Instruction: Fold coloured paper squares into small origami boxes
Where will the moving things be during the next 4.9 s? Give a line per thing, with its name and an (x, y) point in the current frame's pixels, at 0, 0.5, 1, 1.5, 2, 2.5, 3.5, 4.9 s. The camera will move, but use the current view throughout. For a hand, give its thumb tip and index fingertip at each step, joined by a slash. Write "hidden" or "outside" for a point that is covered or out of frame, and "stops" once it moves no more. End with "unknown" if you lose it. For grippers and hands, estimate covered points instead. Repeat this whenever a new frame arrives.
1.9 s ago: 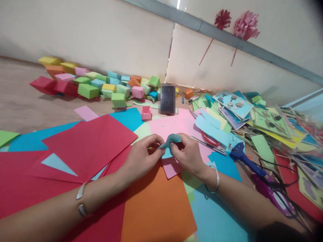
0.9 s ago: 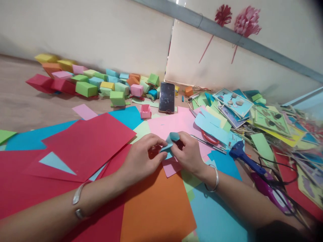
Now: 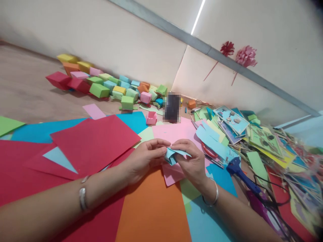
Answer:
small blue origami box: (174, 155) (173, 157) (172, 160) (176, 156) (172, 162) (175, 161) (170, 163) (168, 167)
left hand: (172, 149)/(169, 147) (173, 148)/(174, 149) (176, 150)/(176, 158) (171, 157)/(172, 163) (173, 163)/(162, 168) (172, 162)/(169, 171) (165, 160)/(166, 163) (165, 159)/(167, 158)
right hand: (175, 152)/(170, 150) (176, 151)/(169, 148) (178, 152)/(171, 153) (177, 149)/(173, 151) (173, 155)/(167, 158) (172, 156)/(165, 159) (167, 161)/(162, 138) (175, 163)/(174, 165)

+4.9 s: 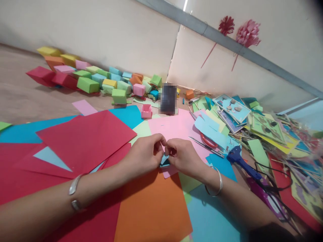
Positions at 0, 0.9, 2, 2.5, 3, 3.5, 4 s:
small blue origami box: (165, 159) (165, 152) (168, 155) (168, 156) (167, 153) (162, 140) (164, 140)
left hand: (162, 151)/(164, 151) (164, 133)/(171, 145) (166, 135)/(180, 150) (170, 148)/(176, 157) (169, 142)/(176, 154) (159, 134)/(169, 129) (166, 137)/(171, 131)
right hand: (173, 155)/(171, 157) (170, 147)/(169, 153) (172, 146)/(174, 153) (169, 148)/(173, 155) (171, 148)/(171, 151) (166, 143)/(165, 150) (171, 139)/(167, 146)

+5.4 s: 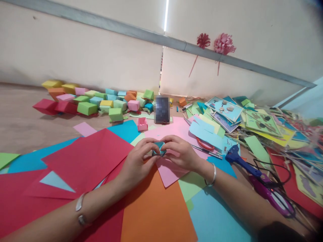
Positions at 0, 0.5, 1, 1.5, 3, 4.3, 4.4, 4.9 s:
small blue origami box: (158, 149) (161, 152) (164, 141) (178, 132) (181, 134) stops
light blue paper sheet: (207, 135) (207, 135) (207, 135) (207, 135) (177, 162) (177, 159) stops
left hand: (160, 154)/(159, 155) (162, 156)/(160, 162) (157, 150)/(160, 140) (165, 192)/(175, 163) unknown
right hand: (162, 155)/(161, 153) (159, 161)/(162, 160) (169, 142)/(167, 145) (182, 135)/(179, 132) (210, 177)/(200, 170) (198, 177)/(196, 162) (199, 173)/(198, 160) (200, 165)/(199, 155)

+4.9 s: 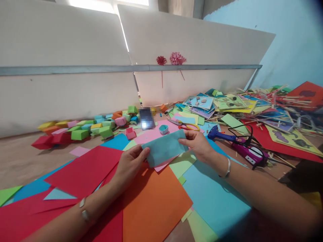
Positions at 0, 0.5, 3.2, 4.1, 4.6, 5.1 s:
light blue paper sheet: (165, 148) (167, 153) (174, 166) (175, 164) (174, 160) (167, 156)
right hand: (177, 141)/(177, 136) (178, 134)/(182, 138) (195, 165)/(188, 161) (208, 176)/(197, 171) (211, 147)/(204, 147) (200, 137)/(200, 140)

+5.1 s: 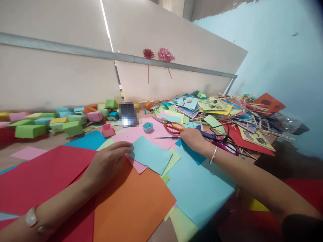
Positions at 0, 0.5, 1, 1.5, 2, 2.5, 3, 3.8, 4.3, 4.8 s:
thin metal knife: (171, 138) (176, 136) (181, 153) (184, 154) (181, 156) (179, 161) (177, 165) (177, 166) (174, 168) (178, 170)
left hand: (121, 150)/(132, 153) (146, 163)/(151, 157) (145, 170)/(146, 161) (145, 175)/(155, 164) (144, 177)/(153, 168) (145, 175)/(155, 165) (144, 176)/(155, 165) (145, 177)/(156, 166) (145, 176)/(158, 173) (150, 181)/(159, 170)
right hand: (185, 136)/(184, 138) (192, 138)/(188, 140) (201, 154)/(188, 149) (198, 153)/(193, 152) (196, 154)/(191, 153) (195, 157)/(190, 157) (189, 162)/(187, 163) (186, 161)/(184, 164) (183, 164)/(181, 166) (188, 165)/(185, 167)

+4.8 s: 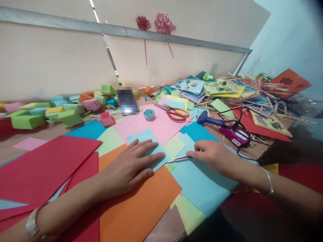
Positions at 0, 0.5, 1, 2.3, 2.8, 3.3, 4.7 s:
light blue paper sheet: (150, 148) (152, 151) (153, 151) (155, 152) (151, 151) (141, 149) (134, 126)
thin metal knife: (183, 159) (185, 162) (184, 164) (174, 174) (180, 122) (191, 124) (191, 124)
left hand: (153, 170)/(163, 158) (160, 175)/(162, 168) (165, 173)/(165, 164) (161, 175)/(166, 162) (160, 170)/(163, 158) (120, 130)/(124, 124) (121, 132)/(119, 117)
right hand: (194, 153)/(190, 155) (195, 157)/(187, 157) (194, 161)/(188, 159) (184, 170)/(182, 170) (190, 134)/(185, 129) (148, 149)/(154, 137) (155, 122)/(153, 128)

